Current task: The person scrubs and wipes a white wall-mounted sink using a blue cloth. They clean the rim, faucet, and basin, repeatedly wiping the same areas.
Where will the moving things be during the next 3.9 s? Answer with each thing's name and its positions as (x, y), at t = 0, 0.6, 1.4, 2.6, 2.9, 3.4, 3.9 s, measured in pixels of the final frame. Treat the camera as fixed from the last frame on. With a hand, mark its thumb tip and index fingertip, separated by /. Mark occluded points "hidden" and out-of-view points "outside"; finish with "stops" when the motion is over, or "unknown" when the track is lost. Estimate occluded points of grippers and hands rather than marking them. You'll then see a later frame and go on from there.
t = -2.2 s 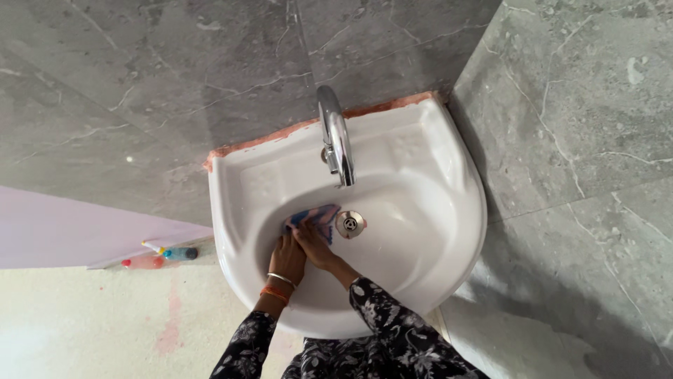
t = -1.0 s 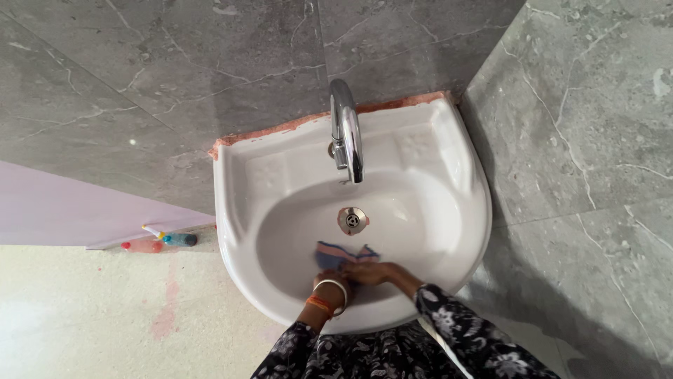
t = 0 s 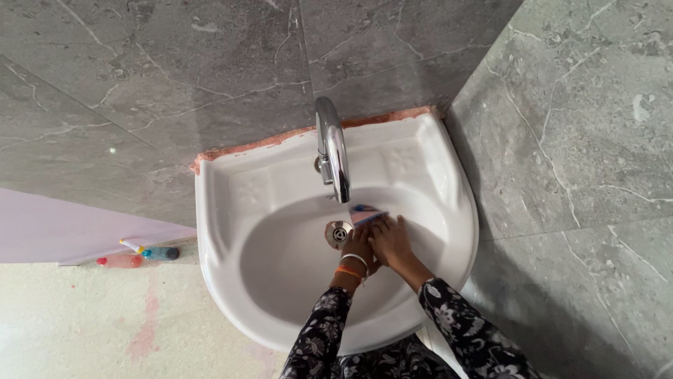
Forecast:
blue and pink striped cloth: (365, 217) (372, 254) (313, 238) (386, 237) (372, 258) (317, 285) (331, 287)
left hand: (383, 261)/(372, 232) (379, 285)/(372, 279) (314, 270)/(311, 254) (382, 281)/(382, 257) (370, 292)/(365, 283) (321, 308)/(306, 306) (345, 323)/(327, 311)
right hand: (369, 238)/(375, 226) (373, 265)/(381, 259) (308, 258)/(303, 247) (383, 271)/(387, 258) (371, 284)/(376, 284) (322, 297)/(321, 283) (339, 296)/(346, 286)

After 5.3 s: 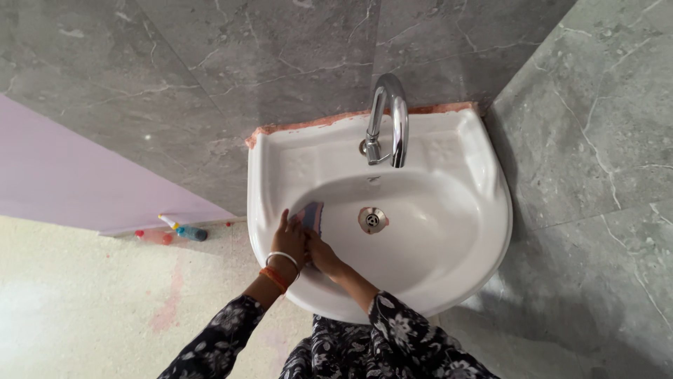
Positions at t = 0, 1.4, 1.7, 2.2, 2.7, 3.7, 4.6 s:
blue and pink striped cloth: (311, 219) (435, 183) (420, 198) (364, 194) (317, 236) (400, 245) (399, 220)
left hand: (310, 255)/(303, 228) (400, 198)/(422, 181) (391, 203)/(413, 189) (341, 215)/(354, 192) (345, 280)/(333, 265) (411, 284)/(422, 279) (438, 256)/(422, 233)
right hand: (304, 242)/(299, 231) (416, 177)/(433, 179) (412, 183)/(404, 185) (355, 183)/(350, 187) (297, 244)/(298, 242) (400, 258)/(408, 247) (413, 230)/(404, 209)

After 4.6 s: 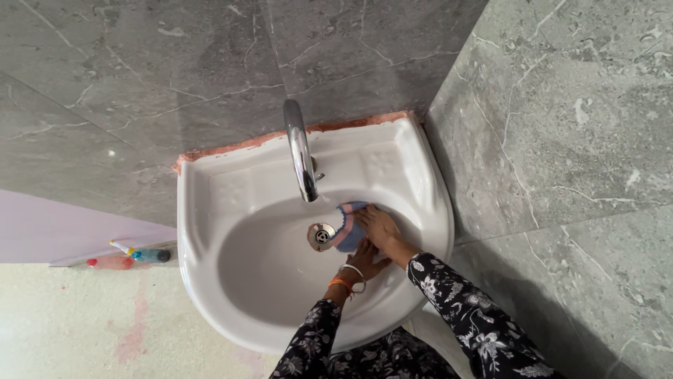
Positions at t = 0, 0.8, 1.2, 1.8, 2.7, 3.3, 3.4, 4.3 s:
blue and pink striped cloth: (351, 226) (389, 220) (392, 244) (357, 280) (218, 263) (234, 293) (233, 291) (304, 303)
left hand: (391, 260)/(376, 237) (400, 267)/(397, 246) (381, 279)/(383, 273) (337, 308)/(332, 302) (212, 287)/(212, 281) (234, 321)/(239, 306) (232, 324)/(232, 297) (296, 339)/(301, 309)
right hand: (366, 235)/(355, 215) (397, 243)/(396, 214) (387, 266)/(393, 255) (342, 293)/(350, 299) (214, 311)/(233, 268) (234, 338)/(243, 295) (231, 337)/(239, 292) (295, 353)/(304, 308)

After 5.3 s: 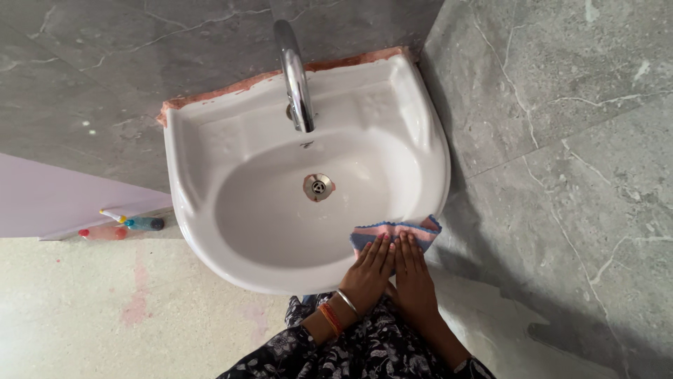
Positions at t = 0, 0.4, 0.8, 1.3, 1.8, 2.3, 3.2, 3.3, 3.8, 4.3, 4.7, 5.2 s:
blue and pink striped cloth: (394, 233) (414, 223) (427, 205) (432, 184) (419, 138) (412, 106) (407, 79) (404, 87) (413, 104) (398, 79) (407, 95) (403, 121)
left hand: (387, 271)/(392, 241) (408, 263)/(414, 231) (423, 257)/(428, 212) (428, 226)/(434, 188) (415, 171)/(426, 139) (421, 131)/(432, 101) (404, 107)/(402, 79) (396, 114)/(385, 86) (382, 135)/(372, 106) (382, 142)/(371, 110) (370, 148)/(367, 110) (337, 156)/(336, 116)
right hand: (381, 279)/(397, 240) (405, 269)/(419, 228) (421, 256)/(435, 207) (425, 233)/(440, 187) (413, 171)/(438, 134) (416, 135)/(433, 106) (402, 106)/(426, 75) (401, 104)/(428, 69) (408, 125)/(429, 98) (387, 96)/(419, 68) (381, 105)/(390, 76) (378, 135)/(382, 110)

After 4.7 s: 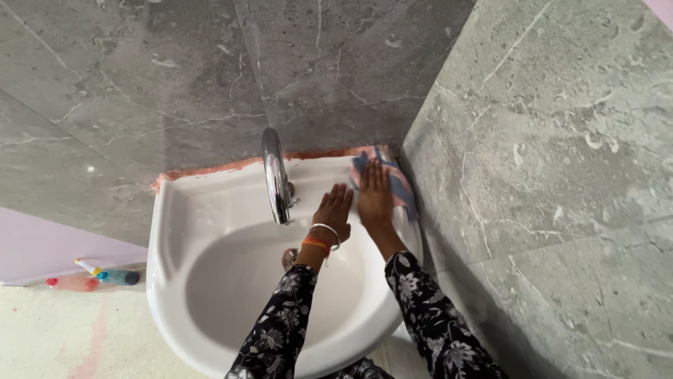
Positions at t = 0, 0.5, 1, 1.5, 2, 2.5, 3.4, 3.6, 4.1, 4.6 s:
blue and pink striped cloth: (385, 181) (380, 204) (369, 202) (363, 202) (359, 190) (328, 194) (323, 172) (312, 182) (333, 190) (321, 211)
left hand: (348, 226)/(348, 191) (315, 231)/(318, 196) (321, 240)/(316, 198) (349, 222)/(350, 203) (346, 201)/(345, 187) (316, 214)/(315, 200) (338, 196)/(331, 179) (328, 207)/(315, 192) (324, 221)/(315, 199) (308, 248)/(300, 222)
right hand: (361, 187)/(370, 164) (356, 215)/(362, 192) (337, 200)/(349, 175) (354, 223)/(357, 202) (351, 204)/(353, 183) (324, 208)/(316, 198) (336, 185)/(337, 174) (321, 195)/(319, 183) (318, 206)/(316, 194) (306, 232)/(305, 215)

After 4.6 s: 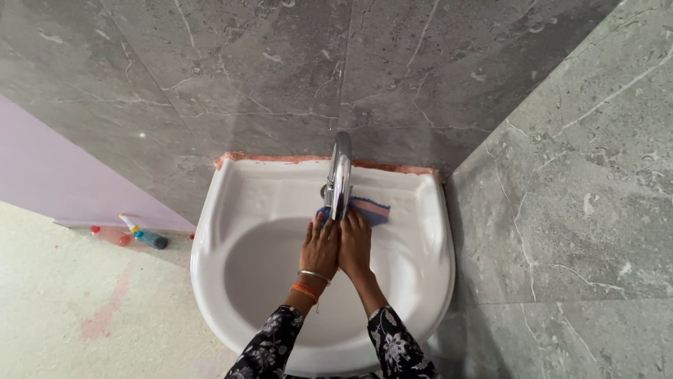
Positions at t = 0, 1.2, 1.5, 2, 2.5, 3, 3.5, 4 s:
blue and pink striped cloth: (359, 211) (314, 178) (302, 175) (279, 176) (266, 180) (261, 209) (221, 254) (232, 209)
left hand: (337, 243)/(336, 216) (299, 214)/(303, 183) (289, 204)/(289, 177) (269, 202)/(264, 180) (251, 221)/(249, 193) (247, 255)/(244, 225) (229, 300)/(221, 270) (234, 254)/(225, 223)
right hand: (339, 227)/(342, 210) (305, 206)/(310, 181) (292, 197)/(294, 175) (268, 207)/(268, 179) (265, 203)/(258, 181) (258, 233)/(249, 212) (223, 282)/(218, 254) (229, 231)/(237, 202)

